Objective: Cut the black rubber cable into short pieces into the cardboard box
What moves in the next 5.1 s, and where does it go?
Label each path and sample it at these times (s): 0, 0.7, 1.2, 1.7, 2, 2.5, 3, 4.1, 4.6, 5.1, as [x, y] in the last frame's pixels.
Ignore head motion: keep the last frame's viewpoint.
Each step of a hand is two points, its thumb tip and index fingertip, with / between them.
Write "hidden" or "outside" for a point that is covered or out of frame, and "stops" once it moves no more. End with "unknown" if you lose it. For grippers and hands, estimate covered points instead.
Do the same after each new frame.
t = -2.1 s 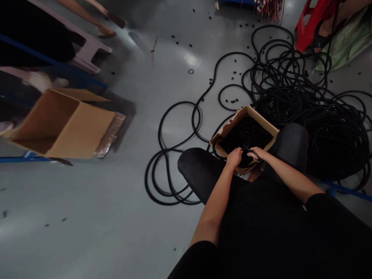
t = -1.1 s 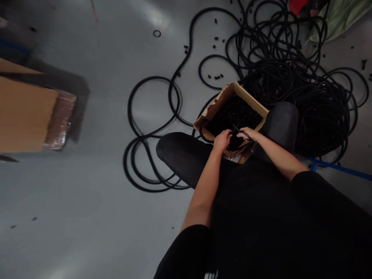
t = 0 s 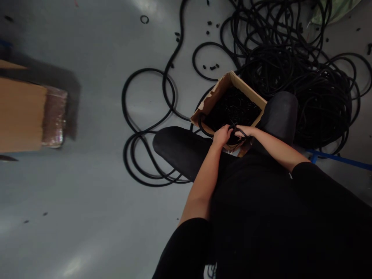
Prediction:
left hand: [231, 129]/[230, 128] [228, 128]/[228, 125] [229, 136]/[228, 132] [225, 132]/[223, 131] [225, 131]/[225, 130] stops
right hand: [238, 137]/[237, 135] [235, 132]/[237, 133] [239, 139]/[238, 139] [233, 137]/[233, 136] [234, 140]/[230, 138] [230, 139]/[232, 137] [229, 137]/[234, 135] [228, 139]/[229, 135] [227, 138]/[230, 134] [229, 136]/[231, 134]

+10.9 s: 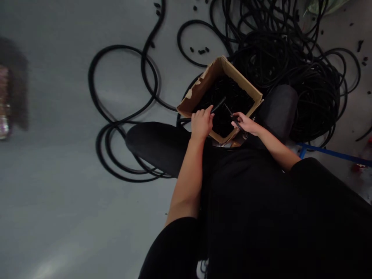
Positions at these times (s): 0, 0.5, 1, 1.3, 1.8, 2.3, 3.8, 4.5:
black rubber cable length: [212, 112] [210, 112] [214, 116] stops
left hand: [213, 114]/[212, 105] [211, 114]/[210, 107] [216, 118]/[219, 113] [218, 120]/[223, 116] [215, 118]/[219, 115] [214, 118]/[216, 115] [219, 118]/[221, 117] [218, 118]/[217, 115]
right hand: [227, 125]/[230, 117] [225, 121]/[229, 116] [223, 117]/[230, 116] [224, 114]/[231, 118] [222, 119]/[232, 121] unknown

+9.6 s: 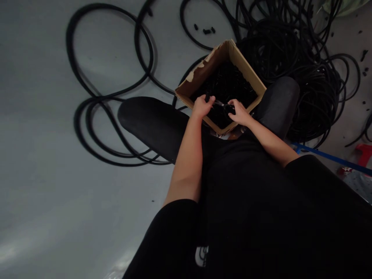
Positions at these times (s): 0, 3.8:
black-handled scissors: [227, 108] [234, 112]
right hand: [229, 115]/[225, 105] [227, 117]/[234, 115]

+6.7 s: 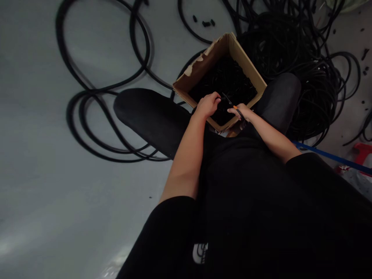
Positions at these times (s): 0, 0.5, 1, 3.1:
left hand: [218, 101]/[222, 100] [219, 99]/[218, 94] [226, 103]/[225, 98] [225, 97]/[221, 95]

